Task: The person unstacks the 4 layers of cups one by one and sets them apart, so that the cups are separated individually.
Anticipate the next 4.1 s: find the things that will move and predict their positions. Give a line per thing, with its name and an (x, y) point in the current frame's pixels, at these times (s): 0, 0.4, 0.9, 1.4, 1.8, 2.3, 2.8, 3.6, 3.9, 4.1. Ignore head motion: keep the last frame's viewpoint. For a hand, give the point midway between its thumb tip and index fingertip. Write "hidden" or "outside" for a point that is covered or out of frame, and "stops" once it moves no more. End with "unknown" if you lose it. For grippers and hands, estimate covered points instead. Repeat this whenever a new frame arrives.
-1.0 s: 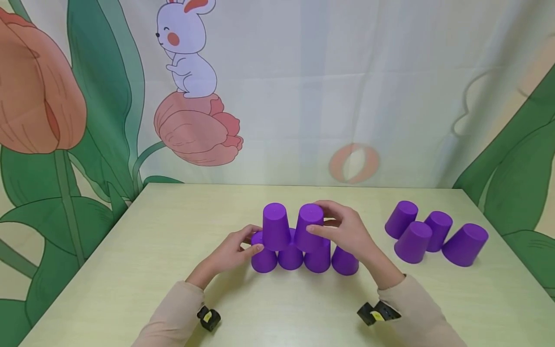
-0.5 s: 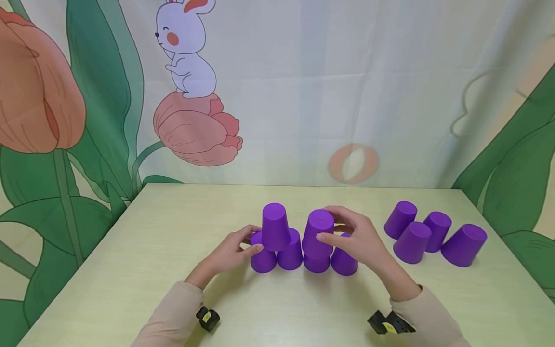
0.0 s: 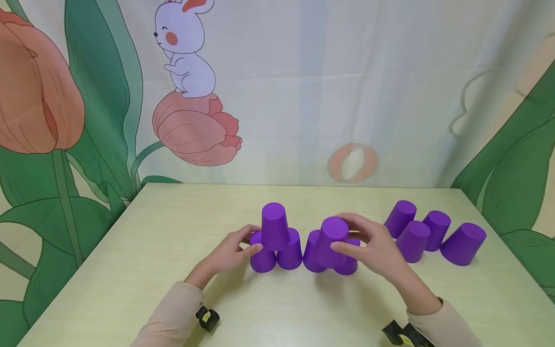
purple plastic cup: (330, 242) (351, 246) (379, 250) (397, 259) (414, 265) (435, 263) (446, 257) stops
right hand: (328, 227) (348, 228) (373, 233) (390, 240) (408, 245) (427, 244) (437, 238) (438, 234) (441, 226) (428, 219)

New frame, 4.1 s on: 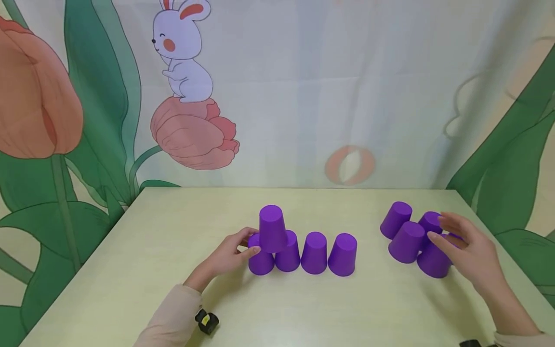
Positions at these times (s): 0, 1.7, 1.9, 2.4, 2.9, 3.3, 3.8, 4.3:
purple plastic cup: (272, 228) (272, 228) (272, 228) (272, 228) (272, 228) (276, 226) (286, 221) (301, 220)
right hand: (423, 219) (314, 202) (303, 202) (283, 207) (270, 212) (271, 212) (283, 207) (297, 206)

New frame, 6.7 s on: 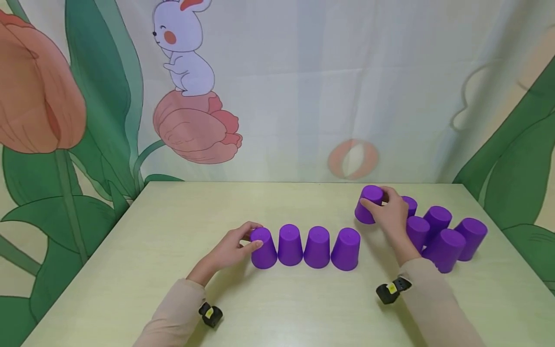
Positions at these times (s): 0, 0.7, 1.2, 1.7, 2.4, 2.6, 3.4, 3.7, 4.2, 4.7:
purple plastic cup: (345, 249) (345, 249) (345, 249) (345, 249) (345, 249) (345, 249) (345, 252) (348, 251) (363, 242) (379, 234)
right hand: (364, 192) (367, 196) (371, 196) (368, 199) (354, 216) (350, 223) (342, 236) (345, 234) (360, 226) (375, 217)

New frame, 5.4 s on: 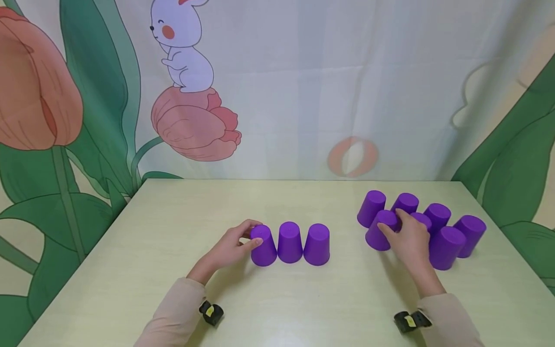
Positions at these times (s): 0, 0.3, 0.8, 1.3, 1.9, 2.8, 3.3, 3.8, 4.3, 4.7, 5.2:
purple plastic cup: (317, 245) (317, 245) (317, 245) (317, 245) (317, 245) (317, 244) (321, 247) (329, 248) (338, 249) (347, 251) (362, 252)
right hand: (380, 213) (380, 212) (370, 218) (353, 225) (335, 231) (314, 230) (318, 231) (326, 233) (336, 234) (345, 235) (359, 235)

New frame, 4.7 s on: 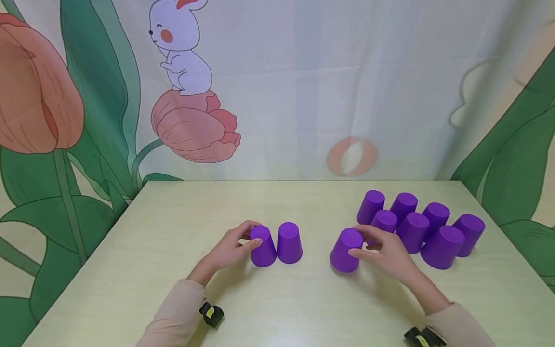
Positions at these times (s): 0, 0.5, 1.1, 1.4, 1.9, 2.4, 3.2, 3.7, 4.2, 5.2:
purple plastic cup: (346, 251) (360, 252) (376, 253) (386, 255) (400, 257) (413, 261) (442, 264) (462, 268) (478, 265) (473, 268)
right hand: (344, 234) (358, 235) (375, 235) (384, 237) (398, 239) (412, 242) (441, 246) (461, 249) (475, 246) (486, 243)

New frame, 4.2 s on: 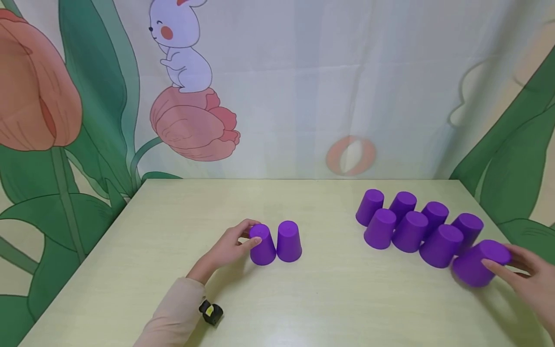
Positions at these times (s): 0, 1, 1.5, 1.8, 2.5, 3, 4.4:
right hand: (474, 245) (484, 242) (480, 237) (460, 236) (426, 233) (409, 232) (348, 227)

